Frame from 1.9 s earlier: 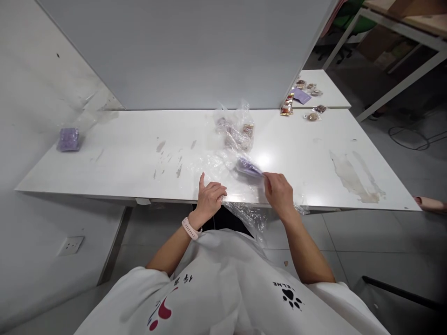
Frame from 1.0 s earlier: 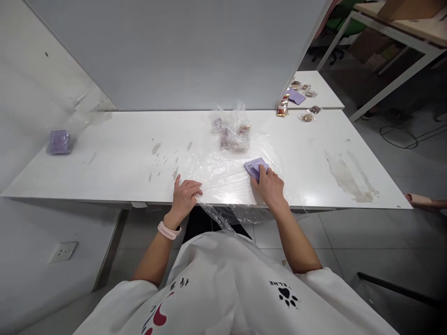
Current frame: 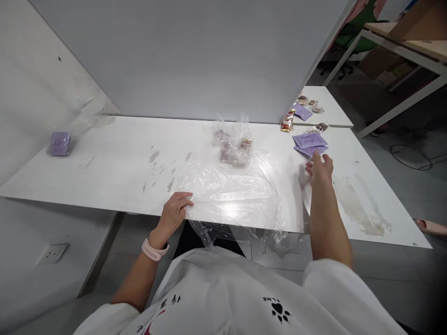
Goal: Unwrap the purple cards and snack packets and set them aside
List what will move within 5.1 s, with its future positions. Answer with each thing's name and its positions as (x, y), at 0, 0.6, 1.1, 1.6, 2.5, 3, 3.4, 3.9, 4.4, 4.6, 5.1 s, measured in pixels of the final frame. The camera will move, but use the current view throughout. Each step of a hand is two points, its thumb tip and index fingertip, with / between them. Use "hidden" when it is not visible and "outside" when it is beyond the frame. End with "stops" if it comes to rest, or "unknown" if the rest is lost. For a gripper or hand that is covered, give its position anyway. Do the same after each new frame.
large clear plastic sheet: (234, 194) (149, 176) (151, 174) (132, 169) stops
gold and brown snack packets: (236, 152) (236, 152) (234, 152) (254, 181) (236, 197) (252, 201) (252, 198) (270, 199) (268, 195) (267, 201) (264, 205)
crinkled clear plastic wrap: (239, 139) (239, 139) (237, 135) (251, 167) (246, 202) (238, 197) (234, 192) (239, 191) (232, 190) (225, 189) (224, 193)
left hand: (180, 207)/(192, 207) (83, 157)/(93, 169) (151, 174)/(147, 164) (174, 163)/(172, 153) (231, 195)/(227, 195) (222, 199)/(216, 200) (215, 199)/(209, 185) (240, 225)/(248, 210) (225, 221)/(236, 214) (212, 220)/(221, 213) (199, 222)/(210, 212)
right hand: (312, 152)/(315, 150) (201, 168)/(193, 152) (215, 156)/(221, 141) (251, 195)/(255, 184) (292, 214)/(301, 205) (270, 205)/(268, 208) (253, 209)/(261, 201) (301, 203)/(299, 201) (269, 207)/(267, 195) (281, 205)/(278, 197) (303, 212)/(298, 210)

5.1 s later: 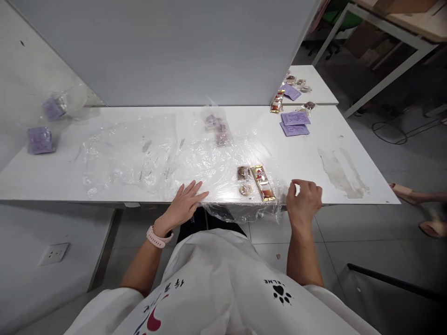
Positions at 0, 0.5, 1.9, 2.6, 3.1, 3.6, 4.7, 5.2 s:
gold and brown snack packets: (258, 181) (247, 179) hidden (293, 148) stops
crinkled clear plastic wrap: (220, 174) (218, 167) (218, 167) (230, 168) (242, 182) (110, 121) (125, 144) (121, 151)
small purplish snack packet: (210, 122) (210, 122) hidden hidden hidden hidden (214, 152) (219, 181)
small clear plastic wrapper: (211, 115) (211, 115) (211, 115) (211, 115) (211, 115) (211, 115) (202, 149) (223, 171)
left hand: (199, 203)/(209, 194) (238, 183)/(241, 167) (239, 187)/(239, 173) (215, 181)/(214, 168) (188, 162)/(193, 165) (92, 136)/(88, 137) (143, 160)/(140, 151) (209, 176)/(217, 172)
right hand: (294, 183)/(290, 182) (240, 189)/(247, 169) unknown

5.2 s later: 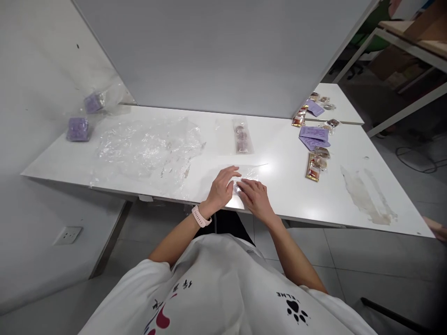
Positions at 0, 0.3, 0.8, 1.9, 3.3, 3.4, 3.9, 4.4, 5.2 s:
purple cards: (314, 138) (314, 138) (314, 138) (314, 138) (314, 138) (314, 138) (314, 138) (314, 138) (318, 125)
gold and brown snack packets: (316, 165) (316, 165) (316, 165) (316, 165) (316, 165) (316, 165) (316, 165) (316, 165) (328, 138)
small purplish snack packet: (238, 187) (242, 188) (242, 195) (226, 192) (217, 182) (216, 182) (222, 182) (320, 169) (332, 138)
small clear plastic wrapper: (244, 177) (242, 176) (248, 177) (247, 180) (248, 181) (248, 181) (243, 177) (228, 180) (249, 200)
left hand: (231, 180)/(241, 177) (230, 180)/(238, 178) (239, 193)/(241, 181) (220, 184)/(230, 191) (206, 171)/(213, 172) (203, 170)/(210, 171) (215, 179)/(212, 181) (209, 159)/(206, 149) (313, 149)/(305, 128)
right hand: (241, 192)/(237, 183) (244, 188)/(241, 179) (240, 198)/(238, 186) (252, 185)/(250, 181) (214, 186)/(216, 174) (213, 187)/(216, 174) (216, 187)/(217, 172) (306, 168)/(311, 159) (314, 144)/(342, 134)

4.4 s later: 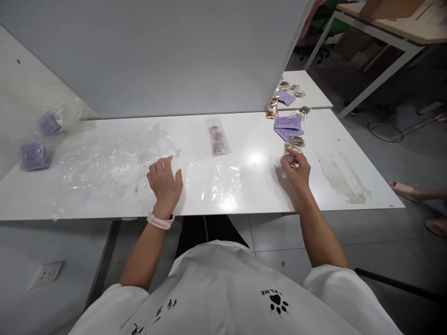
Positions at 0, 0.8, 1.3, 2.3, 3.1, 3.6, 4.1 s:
purple cards: (288, 128) (289, 115) (287, 101) (282, 103) stops
gold and brown snack packets: (294, 147) (299, 127) (296, 102) (283, 110) stops
small purplish snack packet: (292, 162) (303, 128) (299, 102) (294, 111) stops
small clear plastic wrapper: (213, 183) (238, 198) (238, 198) (238, 198) (205, 178) (168, 150) (143, 155)
clear-wrapped reddish snack packet: (217, 139) (217, 139) (217, 139) (217, 139) (214, 137) (236, 140) (234, 161)
left hand: (180, 170)/(175, 160) (287, 140)/(277, 121) (287, 120)/(283, 106) (274, 166)/(275, 161) (189, 187)/(188, 174) (115, 141)/(115, 124) (167, 177)/(164, 165)
right hand: (281, 161)/(285, 151) (288, 135)/(312, 121) (288, 108)/(311, 99) (295, 136)/(303, 129) (208, 149)/(217, 136) (241, 152)/(242, 141) (236, 181)/(240, 169)

